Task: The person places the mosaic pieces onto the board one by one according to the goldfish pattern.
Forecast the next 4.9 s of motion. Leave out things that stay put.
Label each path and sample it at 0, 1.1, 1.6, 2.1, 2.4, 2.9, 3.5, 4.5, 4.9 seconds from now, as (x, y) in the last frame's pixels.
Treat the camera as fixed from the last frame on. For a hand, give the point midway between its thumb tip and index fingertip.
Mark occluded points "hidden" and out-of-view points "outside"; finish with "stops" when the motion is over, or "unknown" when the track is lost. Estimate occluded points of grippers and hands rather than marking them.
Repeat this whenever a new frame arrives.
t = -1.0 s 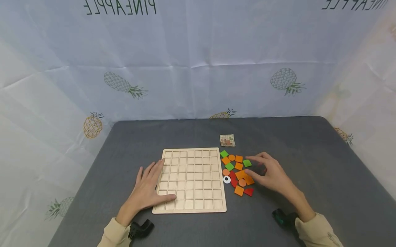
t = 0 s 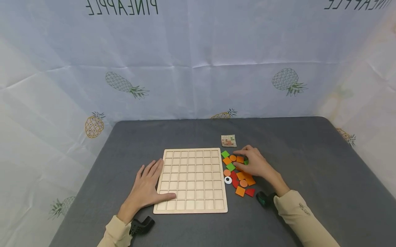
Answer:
bright orange round mosaic piece: (233, 158) (231, 155) (212, 155) (192, 160) (183, 163) (168, 172) (165, 181) (164, 185) (165, 185)
right hand: (234, 161) (232, 158) (213, 159) (191, 163) (182, 166) (166, 176) (163, 184) (164, 188) (164, 188)

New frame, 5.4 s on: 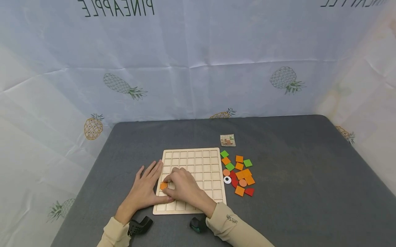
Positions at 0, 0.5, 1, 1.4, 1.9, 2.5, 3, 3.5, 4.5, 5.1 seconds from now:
right hand: (163, 189) (163, 188) (164, 185) (172, 179) (198, 174) (216, 169) (223, 174) (224, 175) (225, 169) (225, 169)

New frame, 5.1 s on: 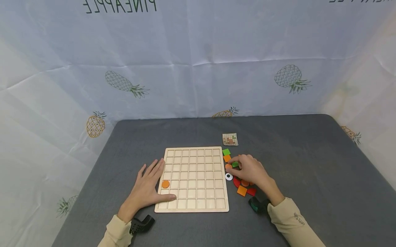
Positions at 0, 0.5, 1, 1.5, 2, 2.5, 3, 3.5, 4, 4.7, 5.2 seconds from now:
peach round mosaic piece: (228, 167) (228, 167) (226, 164) (219, 164) (203, 162) (184, 164) (171, 165) (168, 167) stops
right hand: (228, 168) (226, 169) (225, 165) (218, 167) (200, 166) (181, 166) (168, 167) (164, 169) stops

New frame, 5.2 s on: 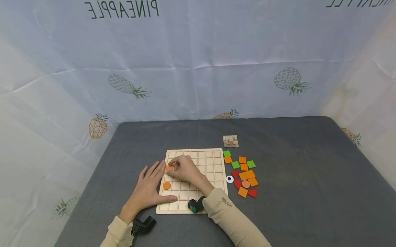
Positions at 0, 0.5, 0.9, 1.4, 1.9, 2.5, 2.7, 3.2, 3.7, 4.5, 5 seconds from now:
right hand: (166, 171) (167, 166) (175, 168) (202, 170) (228, 176) (245, 172) (245, 176) (245, 183) (245, 185) (243, 189) (243, 188)

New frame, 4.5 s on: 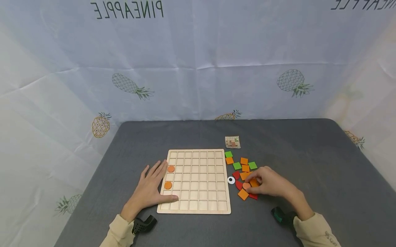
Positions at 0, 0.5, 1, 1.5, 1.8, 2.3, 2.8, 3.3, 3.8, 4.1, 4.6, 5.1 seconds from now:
peach round mosaic piece: (246, 186) (246, 185) (237, 181) (213, 177) (194, 178) (178, 185) (176, 193) stops
right hand: (245, 190) (244, 189) (236, 185) (213, 181) (193, 182) (175, 190) (174, 196) stops

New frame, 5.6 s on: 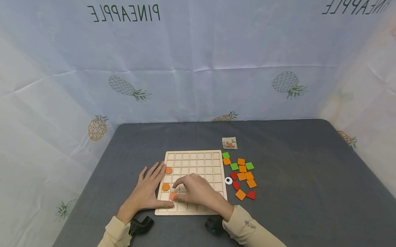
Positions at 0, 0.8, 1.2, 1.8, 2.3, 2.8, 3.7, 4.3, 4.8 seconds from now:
red wedge mosaic piece: (236, 186) (236, 186) (236, 186) (236, 186) (236, 185) (236, 185) (236, 184) (232, 184) (221, 183)
right hand: (172, 197) (206, 184) (225, 186) (236, 190) (237, 193) (237, 193) (237, 192) (233, 193) (221, 191)

